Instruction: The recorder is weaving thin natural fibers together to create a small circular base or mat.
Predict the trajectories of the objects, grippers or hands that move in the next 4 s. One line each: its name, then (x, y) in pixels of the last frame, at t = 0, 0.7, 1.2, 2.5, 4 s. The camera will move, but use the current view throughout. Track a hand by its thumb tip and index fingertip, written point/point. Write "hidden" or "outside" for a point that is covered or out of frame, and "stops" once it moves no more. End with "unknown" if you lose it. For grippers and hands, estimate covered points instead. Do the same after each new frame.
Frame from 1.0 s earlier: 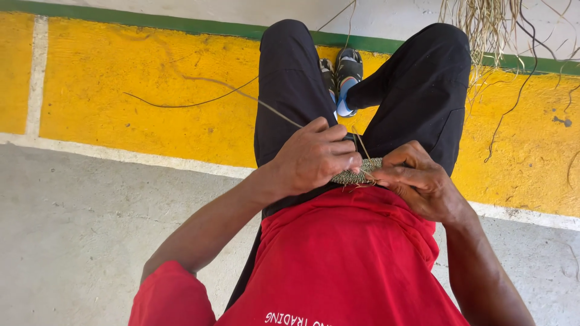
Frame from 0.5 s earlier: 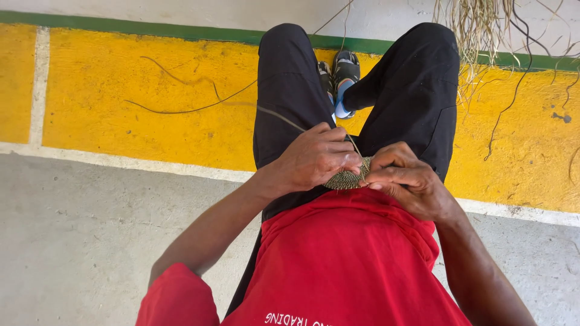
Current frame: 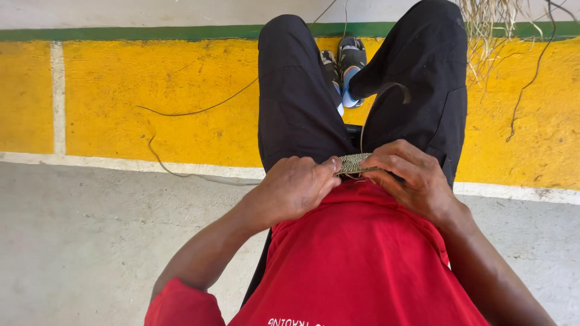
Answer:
small round woven fiber base: (354, 165) (356, 166) (355, 165) (375, 150) (370, 169)
thin pale fiber strand: (381, 92) (386, 99) (390, 102) (420, 110) (398, 212)
long thin fiber strand: (208, 179) (224, 197) (237, 211) (233, 177) (238, 185)
left hand: (338, 185)/(331, 170) (353, 183)/(346, 171) (355, 179)/(346, 171) (364, 142)/(384, 131) (362, 173)/(364, 162)
right hand: (369, 177)/(368, 162) (370, 179)/(371, 167) (365, 182)/(371, 174) (455, 163)/(458, 154) (376, 180)/(381, 171)

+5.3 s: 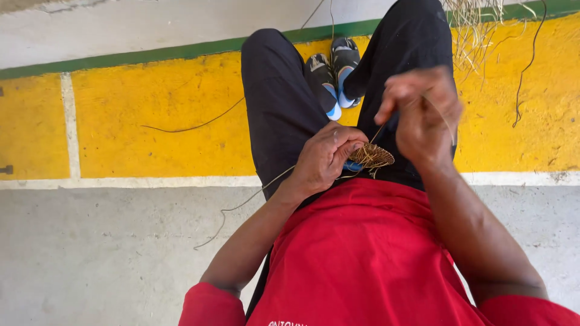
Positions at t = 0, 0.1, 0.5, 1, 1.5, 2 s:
thin pale fiber strand: (399, 101) (408, 93) (409, 95) (407, 109) (405, 113) (406, 119)
long thin fiber strand: (240, 205) (236, 202) (229, 206) (236, 216) (232, 214) (237, 225)
left hand: (361, 144)/(364, 139) (362, 143)/(365, 138) (357, 134)/(368, 127) (356, 143)/(374, 127) stops
right hand: (396, 86)/(393, 87) (402, 77)/(401, 78) (474, 149)/(464, 139) (381, 145)/(386, 141) (376, 147)/(383, 143) (374, 149)/(382, 143)

